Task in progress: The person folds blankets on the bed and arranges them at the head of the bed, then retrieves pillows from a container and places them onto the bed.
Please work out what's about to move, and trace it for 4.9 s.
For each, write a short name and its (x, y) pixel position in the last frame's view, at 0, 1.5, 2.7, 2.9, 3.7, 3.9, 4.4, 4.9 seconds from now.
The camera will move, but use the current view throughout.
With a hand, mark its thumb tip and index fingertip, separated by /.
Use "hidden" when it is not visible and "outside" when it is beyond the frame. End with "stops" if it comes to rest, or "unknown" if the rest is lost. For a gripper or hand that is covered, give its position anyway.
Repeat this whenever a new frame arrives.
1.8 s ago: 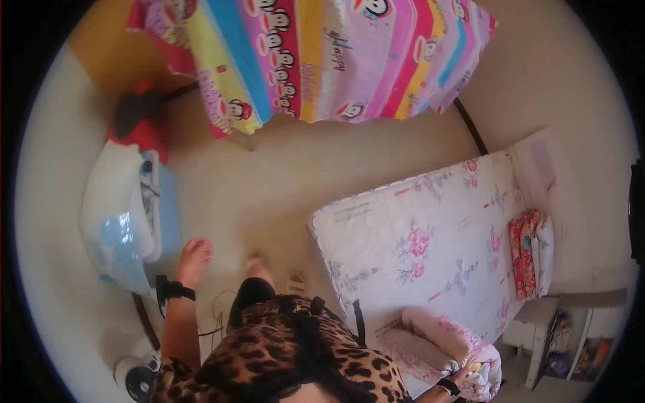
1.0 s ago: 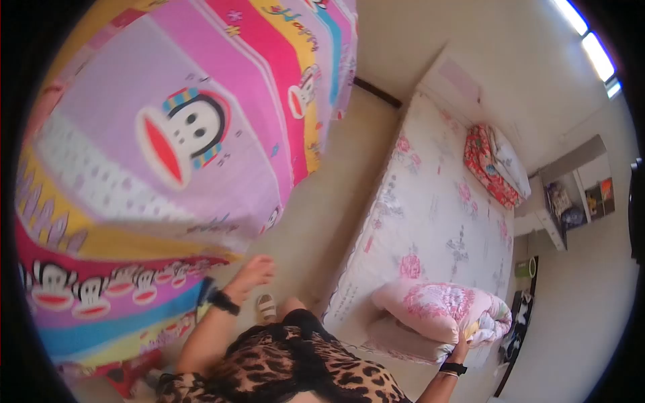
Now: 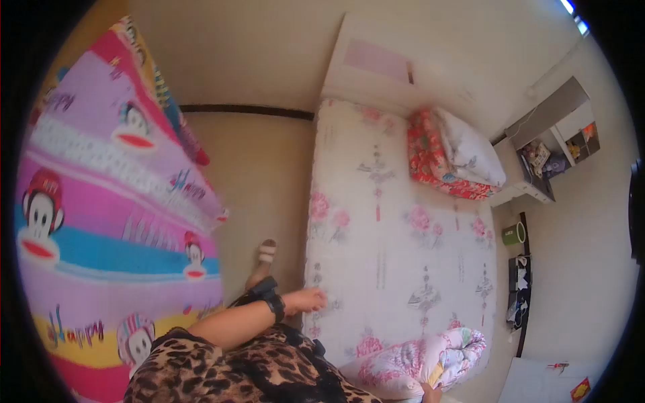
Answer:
folded pink floral blanket: (418, 365) (382, 98) (380, 135) (381, 137) (383, 105) (393, 104) (380, 124) (399, 123)
left hand: (326, 299)/(326, 298) (379, 118)/(376, 114) (348, 109)/(349, 114) (347, 116)/(347, 122) (359, 78)/(361, 84) (363, 92)/(362, 96) (345, 111)/(343, 112) (352, 112)/(349, 115)
right hand: (425, 380)/(431, 375) (428, 155)/(427, 155) (389, 169)/(389, 173) (387, 165)/(386, 167) (402, 147)/(400, 150) (416, 121)/(422, 127) (394, 153)/(396, 165) (414, 136)/(416, 141)

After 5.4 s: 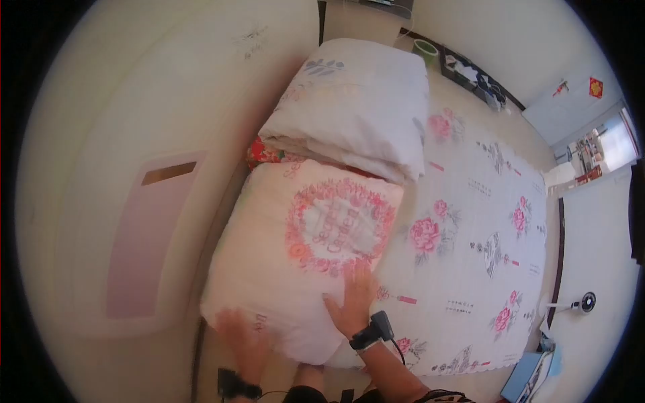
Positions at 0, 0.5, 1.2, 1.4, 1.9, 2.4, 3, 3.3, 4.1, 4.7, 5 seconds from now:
folded pink floral blanket: (300, 254) (321, 245) stops
cream pillow: hidden hidden (544, 390) (544, 390) (544, 390) (544, 390) (544, 390) (544, 390) (544, 390) (550, 391) (565, 401)
left hand: (270, 324)/(241, 303) (300, 286)/(278, 260) outside/(386, 392) (432, 395)/(431, 386) (473, 375)/(471, 368) (511, 351)/(508, 347) (541, 364)/(540, 360) (539, 354)/(538, 352) (568, 360)/(568, 357) (565, 370)/(565, 366) (566, 372)/(566, 369)
right hand: (333, 290)/(358, 264) (325, 285)/(345, 264) (450, 399)/(449, 396) outside outside outside outside (525, 402)/(523, 402) outside (541, 402)/(538, 402) outside

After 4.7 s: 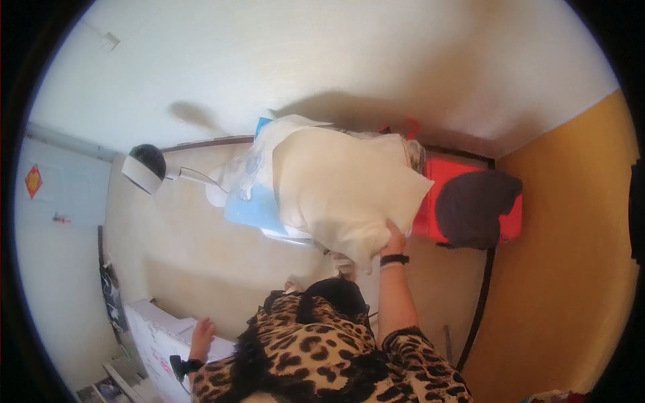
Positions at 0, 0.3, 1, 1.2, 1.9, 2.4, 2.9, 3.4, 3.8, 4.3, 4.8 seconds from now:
cream pillow: (348, 191) (376, 187) (143, 353) (153, 299) (171, 317) (173, 333) (170, 337) (177, 346) (148, 335) outside outside
white pillow with patterned trim: hidden hidden (181, 275) (181, 275) (343, 194) (345, 213) (330, 246) (244, 262) (108, 302) (154, 370) outside
left hand: (211, 323)/(208, 316) (217, 303)/(214, 295) (219, 361)/(204, 306) (164, 326)/(157, 290) (149, 347)/(154, 339) (155, 364)/(158, 357) (165, 366)/(166, 362) (193, 365)/(187, 362) (172, 350)/(163, 343) outside outside
right hand: (387, 218)/(391, 214) (481, 211)/(460, 182) (174, 393)/(174, 333) (118, 355)/(112, 318) (399, 200)/(413, 194) (399, 232)/(406, 221) (390, 273)/(402, 239) (222, 257)/(220, 223) (151, 316)/(142, 303) (141, 353)/(138, 350) (133, 401)/(130, 392)

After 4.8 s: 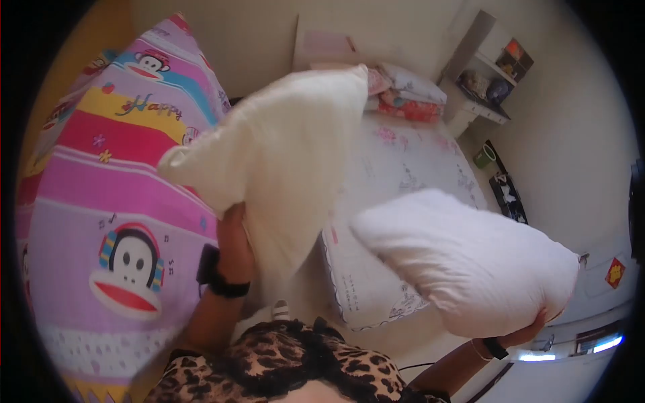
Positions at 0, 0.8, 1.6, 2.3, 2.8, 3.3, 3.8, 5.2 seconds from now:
cream pillow: (277, 171) (268, 76) (353, 58) (353, 82) (347, 87) stops
white pillow with patterned trim: (469, 262) (388, 218) (381, 177) (378, 139) (405, 89) (422, 51) (376, 77) (397, 78)
left hand: (241, 206)/(251, 197) (266, 51)/(271, 53) (365, 46)/(366, 38) (323, 57)/(313, 53) (321, 77)/(310, 75) (320, 73)/(315, 74) (342, 53)/(337, 53) (380, 27)/(387, 24)
right hand: (545, 309)/(541, 289) (408, 220)/(412, 225) (396, 171)/(404, 185) (392, 124)/(399, 137) (409, 57)/(422, 61) (424, 24)/(434, 24) (364, 60)/(366, 64) (403, 47)/(413, 48)

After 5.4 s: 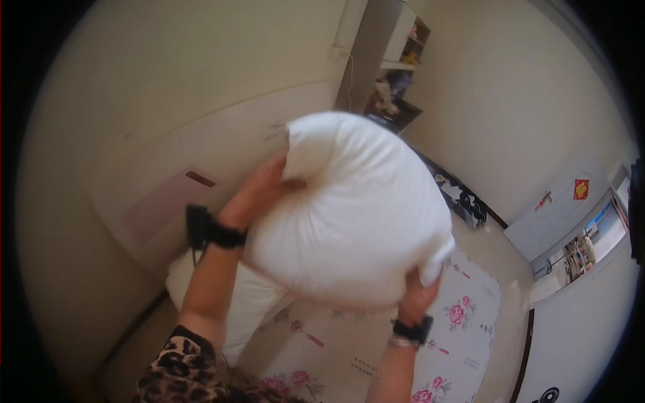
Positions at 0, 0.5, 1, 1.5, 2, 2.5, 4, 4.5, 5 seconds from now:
cream pillow: (247, 302) (247, 302) (247, 302) (247, 302) (247, 302) (216, 263) (242, 255) stops
white pillow with patterned trim: (353, 212) (312, 191) (312, 191) (312, 191) (312, 191) (312, 191) (305, 185) (292, 150) (322, 179)
left hand: (305, 179)/(304, 144) (238, 276)/(221, 252) (218, 289)/(203, 273) (169, 378)/(162, 374) (162, 299)/(159, 291) (207, 240)/(203, 236) (241, 268)/(240, 246) (243, 268)/(241, 248) unknown
right hand: (410, 263)/(428, 248) (312, 324)/(319, 314) (376, 334)/(373, 334) (496, 372)/(496, 368) (412, 347)/(407, 341) (265, 265)/(279, 274) (339, 196)/(339, 200) (313, 142)/(319, 135) (339, 200)/(348, 200)

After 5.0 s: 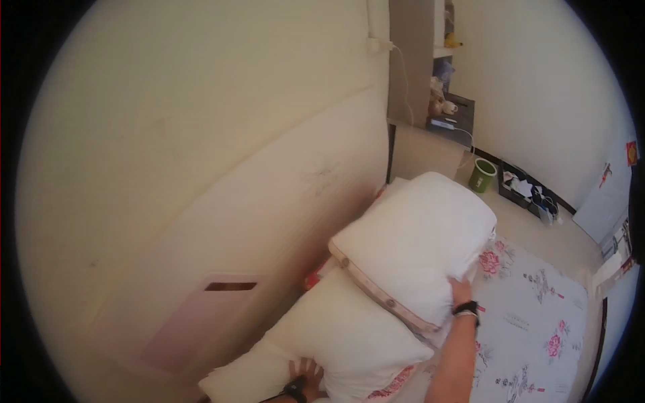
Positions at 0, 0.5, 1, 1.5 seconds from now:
right hand: (448, 276)/(456, 269) (437, 274)/(464, 247) (416, 327)/(430, 309) outside

